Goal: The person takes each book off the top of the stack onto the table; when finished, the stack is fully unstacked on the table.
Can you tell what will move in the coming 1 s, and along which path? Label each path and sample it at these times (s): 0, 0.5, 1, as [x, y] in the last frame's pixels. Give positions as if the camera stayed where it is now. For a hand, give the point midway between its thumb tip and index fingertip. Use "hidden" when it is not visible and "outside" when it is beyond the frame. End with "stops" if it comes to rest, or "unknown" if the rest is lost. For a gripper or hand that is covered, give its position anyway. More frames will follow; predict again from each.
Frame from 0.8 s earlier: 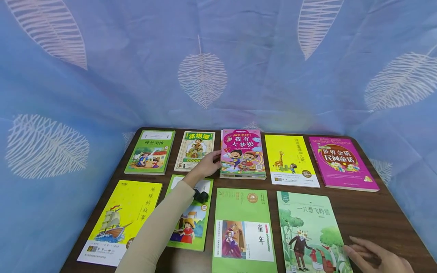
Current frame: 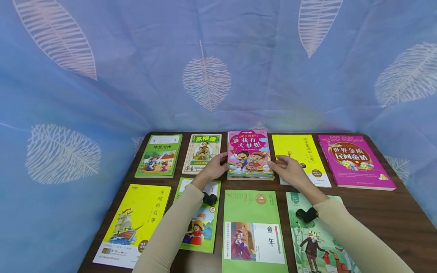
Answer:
right hand: [278, 160] [269, 163] unknown

